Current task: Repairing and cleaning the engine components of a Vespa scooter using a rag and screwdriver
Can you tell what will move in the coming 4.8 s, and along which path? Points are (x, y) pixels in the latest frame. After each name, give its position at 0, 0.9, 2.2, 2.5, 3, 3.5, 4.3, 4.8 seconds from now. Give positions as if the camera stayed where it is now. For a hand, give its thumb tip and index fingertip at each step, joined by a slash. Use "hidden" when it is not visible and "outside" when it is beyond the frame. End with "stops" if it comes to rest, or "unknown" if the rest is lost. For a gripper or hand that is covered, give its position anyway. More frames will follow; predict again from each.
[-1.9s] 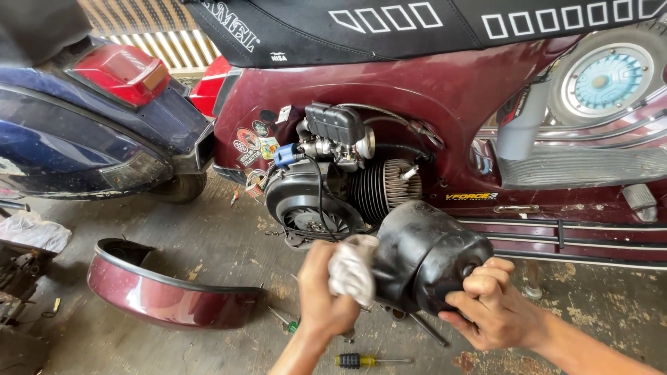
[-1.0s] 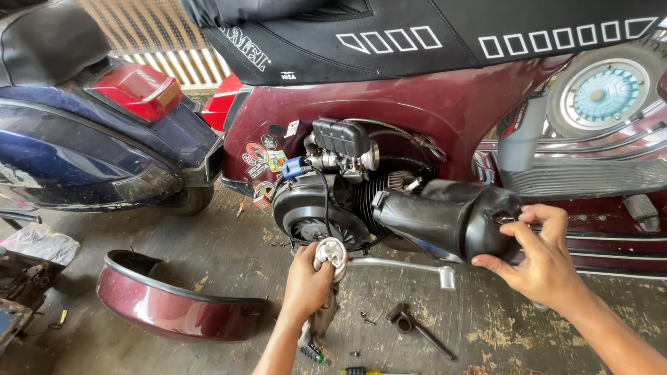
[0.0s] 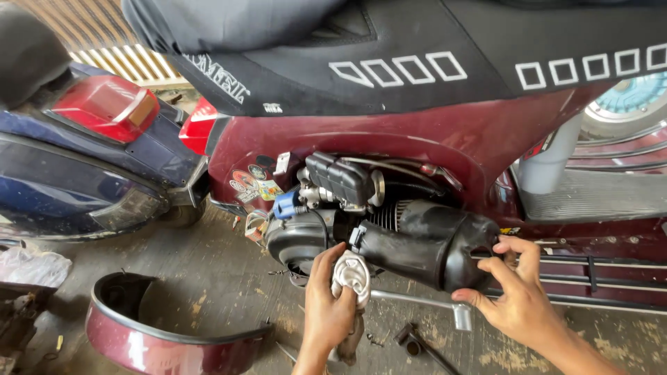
black plastic cylinder shroud: (429, 246) (423, 254) (413, 243) (413, 245) (409, 240) (404, 243) stops
dirty white rag: (351, 285) (340, 285) (329, 287) (331, 285) (330, 285) (331, 287) stops
left hand: (347, 289)/(343, 251) (338, 284)/(327, 257) (326, 287)/(324, 267) (328, 288)/(324, 267) (326, 288)/(322, 267) (326, 289)/(322, 268) (325, 291)/(323, 269) (328, 294)/(327, 268)
right hand: (456, 302)/(479, 272) (441, 297)/(458, 272) (444, 278)/(459, 249) (447, 280)/(461, 254) (444, 272)/(459, 245) (437, 266)/(451, 241) (431, 264)/(442, 238) (432, 273)/(454, 226)

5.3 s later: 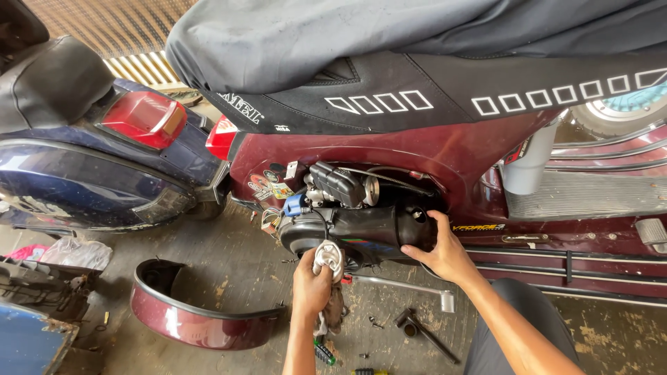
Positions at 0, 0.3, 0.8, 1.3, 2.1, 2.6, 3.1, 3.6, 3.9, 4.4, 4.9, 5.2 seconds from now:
dirty white rag: (329, 267) (329, 266) (312, 269) (308, 271) (340, 273) (343, 282) (375, 271) (365, 264) (360, 265) (360, 264) (389, 278) (335, 282)
red spark plug cap with cable: (347, 279) (347, 279) (347, 279) (347, 279) (360, 281) (371, 303) (442, 225) (428, 210) (421, 213) (423, 212) (425, 216) (429, 250)
left hand: (326, 269)/(324, 251) (325, 269)/(323, 252) (309, 267)/(312, 255) (304, 269)/(307, 262) (337, 269)/(335, 261) (341, 272)/(349, 264) (372, 277)/(372, 254) (364, 266)/(345, 229) (356, 268)/(339, 228) (355, 268)/(337, 230) (389, 274)/(376, 248) (393, 273)/(397, 247)
right hand: (407, 252)/(432, 214) (407, 253)/(434, 214) (415, 252)/(440, 228) (427, 254)/(436, 242) (363, 302)/(367, 276) (360, 308)/(361, 299) (447, 232)/(452, 212) (435, 217)/(438, 200) (432, 217)/(431, 206) (434, 217)/(435, 207) (432, 225)/(434, 207) (437, 262)/(430, 244)

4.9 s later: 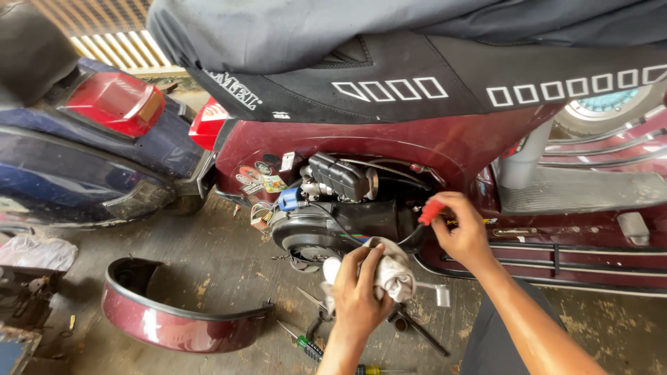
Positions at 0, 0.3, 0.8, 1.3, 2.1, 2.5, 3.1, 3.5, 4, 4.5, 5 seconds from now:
dirty white rag: (390, 274) (334, 279) (351, 293) (365, 289) (315, 262) (332, 267) (376, 269) (352, 262) (346, 263) (336, 269) (321, 291)
red spark plug cap with cable: (430, 210) (439, 245) (416, 287) (417, 292) (420, 299) (447, 229) (430, 210) (420, 208) (415, 207) (416, 210) (420, 210)
left hand: (389, 270)/(377, 243) (394, 269)/(399, 242) (366, 282)/(351, 263) (372, 299)/(378, 292) (300, 256)/(311, 249) (329, 269)/(340, 264) (372, 280)/(363, 263) (351, 271)/(347, 262) (346, 270)/(341, 258) (337, 271)/(338, 262) (305, 277)/(316, 272)
right hand: (431, 219)/(434, 201) (439, 257)/(432, 239) (404, 296)/(397, 279) (389, 306)/(389, 300) (401, 299)/(404, 294) (440, 234)/(443, 224) (428, 216)/(436, 202) (424, 214)/(430, 205) (419, 215)/(423, 207) (420, 217)/(424, 208) (403, 244)/(422, 206)

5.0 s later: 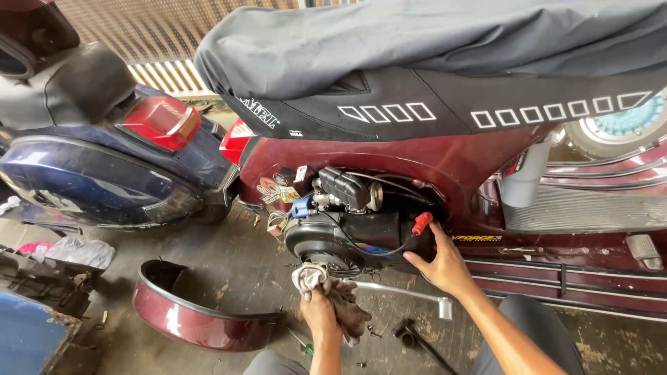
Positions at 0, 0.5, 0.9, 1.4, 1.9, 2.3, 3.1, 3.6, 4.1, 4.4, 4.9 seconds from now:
dirty white rag: (328, 295) (354, 311) (347, 307) (324, 298) (307, 334) (305, 363) outside outside stops
green-handled screwdriver: (307, 348) (307, 348) (307, 348) (307, 348) (307, 348) (307, 348) (308, 350) (335, 351) (328, 364) outside (311, 349)
left hand: (315, 281)/(325, 277) (324, 286)/(337, 286) (323, 295)/(327, 289) (329, 295)/(316, 285) (339, 348)/(327, 337) outside outside outside/(313, 367) (327, 348)/(319, 337) (318, 322)/(324, 318) (296, 224)/(288, 207)
right hand: (408, 255)/(428, 220) (410, 256)/(436, 221) (415, 258)/(437, 234) (388, 331)/(386, 329) (387, 353)/(385, 352) outside/(378, 371) (322, 358)/(327, 350) (369, 360)/(361, 344) (354, 363)/(349, 353) (351, 358)/(343, 352) (353, 339)/(335, 323)

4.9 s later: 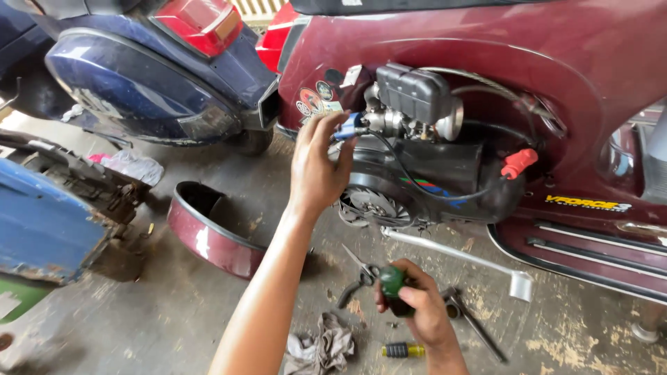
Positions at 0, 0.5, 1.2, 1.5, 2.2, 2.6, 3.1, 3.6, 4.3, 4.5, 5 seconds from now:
green-handled screwdriver: (392, 281) (247, 137) (161, 84) (144, 68) (153, 82) (135, 72) (129, 64) (145, 66) (73, 4) (86, 22) (94, 66)
left hand: (353, 140)/(347, 115) (377, 98)/(386, 72) (389, 105)/(397, 81) (388, 105)/(397, 84) (383, 110)/(391, 93) (384, 112)/(393, 94) (382, 111)/(393, 94) (327, 105)/(334, 91) (303, 157)/(306, 146) (305, 155)/(308, 146) (305, 153)/(305, 139)
right hand: (401, 291)/(383, 269) (398, 245)/(387, 232) (348, 214)/(346, 206) (349, 192)/(344, 187) (351, 187)/(345, 183) (345, 174)/(341, 175) (346, 172)/(337, 167) (341, 157)/(337, 163) (410, 125)/(408, 130) (406, 115)/(410, 111) (413, 95)/(419, 102)

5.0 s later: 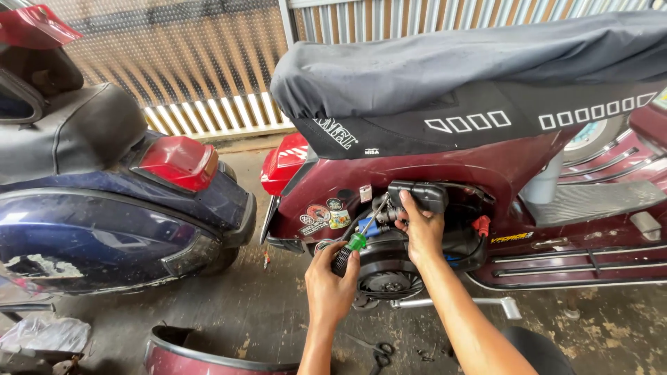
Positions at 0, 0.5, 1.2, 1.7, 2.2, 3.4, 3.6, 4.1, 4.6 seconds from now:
green-handled screwdriver: (355, 243) (352, 242) (352, 237) (352, 233) (352, 228) (346, 227) (350, 228) (346, 231) (346, 233)
left hand: (355, 257)/(345, 246) (352, 254)/(341, 243) (352, 248)/(341, 238) (352, 248)/(333, 230) (341, 226)/(328, 227) (336, 232)/(331, 225) (345, 237)/(338, 229) (342, 241)/(332, 230) (344, 247)/(332, 237)
right hand: (405, 198)/(405, 201) (419, 206)/(450, 191) (413, 212)/(420, 186) (414, 211)/(424, 190) (414, 210)/(435, 197) (408, 209)/(426, 198) stops

